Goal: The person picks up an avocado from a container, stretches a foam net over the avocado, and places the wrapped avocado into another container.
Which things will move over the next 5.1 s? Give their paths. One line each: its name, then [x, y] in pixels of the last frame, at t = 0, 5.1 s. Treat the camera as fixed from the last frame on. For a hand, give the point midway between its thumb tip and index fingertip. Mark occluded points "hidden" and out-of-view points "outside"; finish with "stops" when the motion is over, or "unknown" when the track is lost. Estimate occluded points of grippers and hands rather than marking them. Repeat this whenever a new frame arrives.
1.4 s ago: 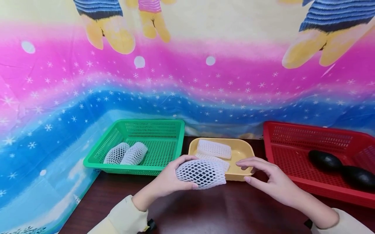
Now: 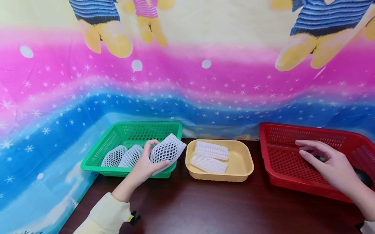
avocado wrapped in white foam net: [166, 151] [149, 157]
left hand: [166, 153] [155, 149]
right hand: [302, 147] [326, 162]

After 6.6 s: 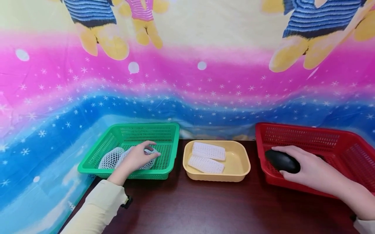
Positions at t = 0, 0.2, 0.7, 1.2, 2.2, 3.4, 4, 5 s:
dark avocado: [283, 161] [277, 163] [264, 171] [252, 183] [236, 200] [230, 205] stops
left hand: [160, 150] [162, 150] [169, 149] [180, 149] [200, 152] [207, 165] [208, 165] [210, 159]
right hand: [279, 162] [274, 164] [261, 172] [247, 184] [232, 202] [227, 207] stops

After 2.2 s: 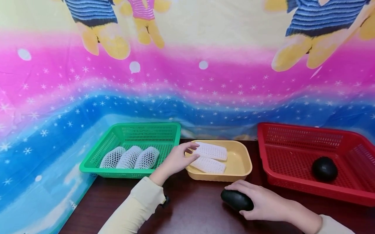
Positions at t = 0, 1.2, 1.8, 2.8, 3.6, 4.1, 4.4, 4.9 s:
dark avocado: [237, 200] [231, 206] [230, 206] [229, 207] stops
white foam net sleeve: [208, 165] [212, 166] [213, 165] [213, 160] [212, 157] [212, 160] [210, 161] [207, 168]
left hand: [201, 152] [208, 165] [210, 165] [211, 159] [207, 159] [206, 160] [204, 160] [202, 169]
right hand: [234, 202] [228, 208] [227, 208] [226, 208] [225, 208] [225, 207] [225, 204] [228, 195]

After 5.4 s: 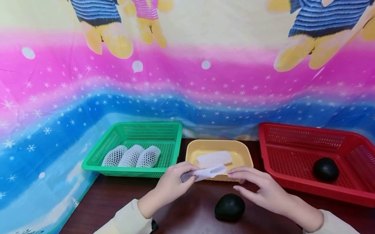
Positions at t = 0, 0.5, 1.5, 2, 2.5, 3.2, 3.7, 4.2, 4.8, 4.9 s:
white foam net sleeve: [205, 173] [207, 181] [211, 186] [211, 189] [213, 190] [216, 196] [212, 193] [213, 193] [210, 194] [209, 193]
left hand: [200, 175] [205, 183] [213, 187] [204, 180] [200, 179] [216, 188] [208, 182] [206, 183] [217, 187] [214, 186]
right hand: [233, 185] [225, 191] [222, 195] [227, 194] [233, 190] [232, 196] [228, 200] [231, 200] [223, 200] [224, 200]

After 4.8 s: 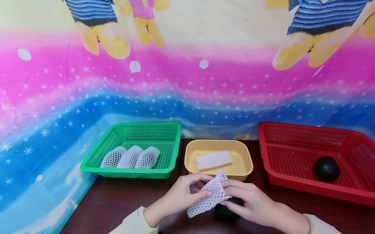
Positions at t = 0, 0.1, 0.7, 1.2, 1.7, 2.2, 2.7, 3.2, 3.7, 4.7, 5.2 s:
dark avocado: [229, 210] [229, 210] [229, 210] [229, 210] [229, 210] [229, 210] [229, 210] [229, 210] [230, 208] [233, 205] [235, 193]
white foam net sleeve: [209, 195] [208, 194] [209, 190] [211, 191] [209, 188] [199, 185] [193, 188] stops
left hand: [216, 188] [213, 187] [198, 178] [206, 184] [212, 191] [200, 188] [194, 191] stops
right hand: [222, 202] [223, 201] [231, 196] [228, 199] [225, 199] [227, 195] [232, 203] [230, 205] [229, 210] [232, 206] [235, 195]

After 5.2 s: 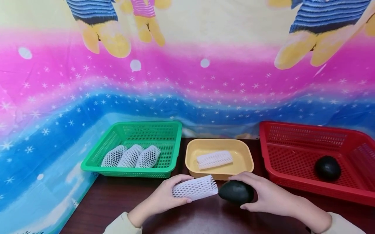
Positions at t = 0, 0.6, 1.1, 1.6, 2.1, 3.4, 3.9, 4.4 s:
dark avocado: [236, 192] [231, 187] [230, 189] [228, 191] [227, 194] [221, 198] [216, 199] [214, 197]
white foam net sleeve: [196, 189] [197, 191] [201, 191] [204, 192] [209, 194] [211, 198] stops
left hand: [194, 190] [196, 192] [200, 192] [207, 192] [214, 194] [216, 197] [219, 201] [221, 201]
right hand: [236, 195] [231, 189] [229, 190] [228, 191] [227, 194] [232, 199] [231, 202] [228, 199]

